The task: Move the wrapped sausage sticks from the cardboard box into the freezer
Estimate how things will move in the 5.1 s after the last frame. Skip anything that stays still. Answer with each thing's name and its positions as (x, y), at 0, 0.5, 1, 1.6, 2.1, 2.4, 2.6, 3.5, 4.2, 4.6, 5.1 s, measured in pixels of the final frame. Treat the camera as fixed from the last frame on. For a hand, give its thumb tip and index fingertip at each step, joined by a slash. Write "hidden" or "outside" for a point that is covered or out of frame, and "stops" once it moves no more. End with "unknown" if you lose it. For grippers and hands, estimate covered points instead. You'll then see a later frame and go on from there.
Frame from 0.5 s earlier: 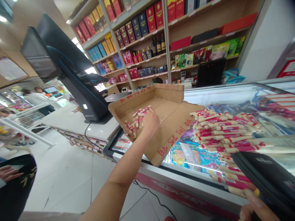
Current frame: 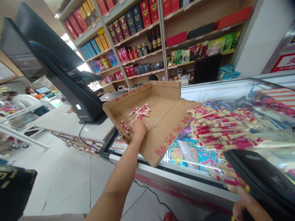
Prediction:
black handheld barcode scanner: hidden (246, 180) (246, 181) (236, 174) (228, 173) (226, 172) (226, 172) (239, 175) (247, 178) (246, 181) (235, 181)
sausage stick with pink label: (138, 119) (170, 106) (195, 117) (201, 125) (207, 130) (207, 132) (206, 132) (202, 114) (208, 110) hidden hidden
left hand: (140, 123)/(140, 122) (167, 109)/(167, 116) (197, 125)/(188, 126) (196, 125)/(185, 130) (200, 129)/(187, 134) (200, 130)/(187, 134) (200, 130)/(186, 134) (196, 115)/(193, 120) (204, 116)/(206, 118) (184, 111)/(183, 110) (163, 125)/(158, 126)

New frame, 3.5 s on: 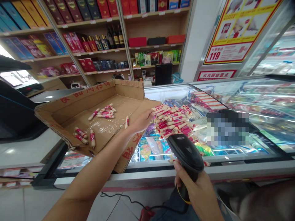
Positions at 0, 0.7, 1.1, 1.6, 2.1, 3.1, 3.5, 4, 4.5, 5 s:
black handheld barcode scanner: (186, 157) (190, 157) (189, 159) (184, 162) (182, 163) (180, 156) stops
sausage stick with pink label: (127, 122) (127, 122) (127, 122) (126, 123) (130, 115) (161, 122) (163, 124) stops
left hand: (157, 113)/(155, 118) (163, 114)/(165, 115) (148, 111)/(147, 110) (130, 126)/(125, 128) (128, 118)/(128, 119) (156, 124)/(160, 124) (157, 126)/(162, 123) stops
right hand: (174, 162)/(173, 170) (177, 161)/(176, 173) (176, 163)/(177, 178) (171, 168)/(176, 190) (170, 168)/(172, 185) (170, 161)/(171, 172) (169, 160)/(170, 171) (168, 159)/(169, 170) (168, 159)/(170, 174) (167, 159)/(169, 169)

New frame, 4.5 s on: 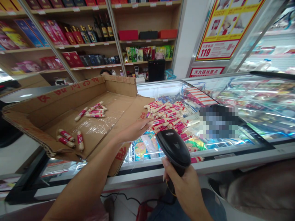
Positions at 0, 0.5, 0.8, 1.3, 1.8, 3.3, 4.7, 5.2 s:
black handheld barcode scanner: (174, 152) (173, 152) (174, 152) (184, 153) (187, 155) (182, 153) (174, 157) (186, 158)
sausage stick with pink label: (158, 122) (158, 122) (156, 118) (156, 105) (158, 106) hidden hidden hidden
sausage stick with pink label: hidden hidden hidden hidden hidden (91, 111) (111, 97) (154, 118)
left hand: (152, 124)/(156, 121) (153, 124)/(157, 121) (151, 121)/(155, 120) (150, 112)/(154, 107) (155, 113)/(160, 108) (104, 112)/(94, 109) (108, 107)/(109, 105) (158, 119)/(159, 125)
right hand: (163, 158)/(165, 173) (162, 159)/(164, 168) (163, 159)/(165, 168) (172, 159)/(172, 170) (175, 159)/(173, 169) (170, 157)/(168, 167) (161, 164)/(164, 171) (173, 162)/(170, 163)

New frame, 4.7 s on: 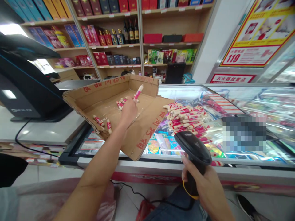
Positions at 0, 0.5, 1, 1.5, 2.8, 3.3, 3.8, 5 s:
black handheld barcode scanner: (194, 153) (207, 157) (210, 152) (210, 154) (206, 154) (206, 155) (216, 154) hidden
sausage stick with pink label: (138, 93) (177, 116) (185, 122) (189, 124) (187, 124) (185, 122) (183, 105) hidden
left hand: (134, 102)/(135, 100) (182, 117)/(181, 123) (184, 124)/(184, 123) (182, 129)/(184, 123) (181, 125)/(182, 124) (178, 124)/(180, 122) (176, 108)/(178, 105) (145, 95)/(145, 95)
right hand: (181, 157)/(182, 165) (193, 158)/(188, 160) (197, 153)/(198, 174) (198, 155)/(198, 175) (194, 156)/(190, 162) (194, 156)/(189, 161) (204, 155)/(200, 168) unknown

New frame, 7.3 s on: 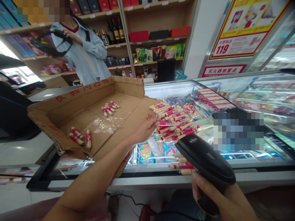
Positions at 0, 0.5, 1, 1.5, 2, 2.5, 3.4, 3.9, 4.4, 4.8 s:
black handheld barcode scanner: (206, 165) (197, 159) (190, 157) (190, 157) (190, 158) (203, 165) (213, 173) (211, 170) (209, 166) (207, 171)
sausage stick with pink label: (165, 123) (167, 123) (169, 124) (169, 125) (168, 125) (162, 114) (160, 105) hidden hidden hidden
left hand: (160, 122)/(163, 125) (163, 123)/(165, 126) (164, 123)/(165, 127) (164, 124)/(165, 127) (164, 124)/(165, 127) (159, 116)/(161, 115) (156, 104)/(158, 105) unknown
right hand: (190, 172)/(193, 192) (183, 164)/(179, 172) (177, 161)/(176, 169) (177, 162)/(176, 174) (177, 163)/(174, 170) (189, 169)/(185, 180) (196, 177)/(194, 194) unknown

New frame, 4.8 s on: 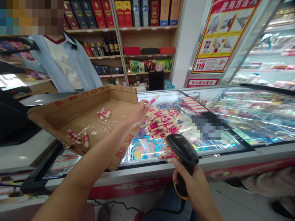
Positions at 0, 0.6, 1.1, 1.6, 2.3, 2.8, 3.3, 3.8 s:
black handheld barcode scanner: (183, 155) (178, 158) (177, 157) (177, 158) (186, 159) (192, 161) (191, 163) (181, 162)
sausage stick with pink label: (153, 101) (165, 132) (166, 133) (165, 132) (153, 108) (158, 111) (150, 111) hidden
left hand: (148, 105)/(149, 105) (160, 134)/(163, 132) (161, 134)/(163, 134) (160, 134)/(163, 132) (149, 109)/(152, 109) (157, 112)/(159, 114) (146, 112)/(148, 111) (109, 114)/(104, 113)
right hand: (172, 157)/(171, 162) (169, 162)/(168, 167) (167, 162)/(168, 176) (166, 162)/(164, 163) (175, 162)/(172, 163) (181, 164)/(180, 176) (179, 166)/(177, 174) (170, 168)/(172, 188)

